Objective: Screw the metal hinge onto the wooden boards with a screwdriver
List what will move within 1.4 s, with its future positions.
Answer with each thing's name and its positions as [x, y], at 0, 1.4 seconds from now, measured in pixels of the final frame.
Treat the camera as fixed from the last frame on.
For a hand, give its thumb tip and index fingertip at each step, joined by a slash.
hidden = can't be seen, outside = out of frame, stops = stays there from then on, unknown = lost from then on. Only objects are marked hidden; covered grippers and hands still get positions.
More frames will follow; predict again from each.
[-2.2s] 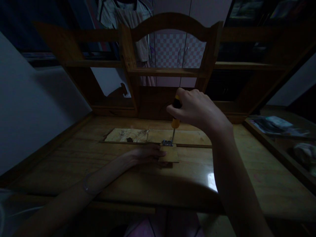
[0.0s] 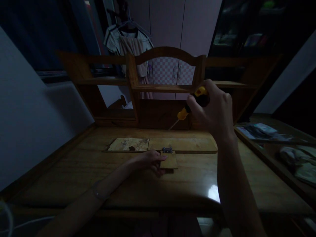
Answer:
yellow and black screwdriver: [185, 113] [290, 189]
left hand: [167, 157]/[165, 167] [185, 152]/[184, 132]
right hand: [191, 96]/[193, 93] outside/[301, 207]

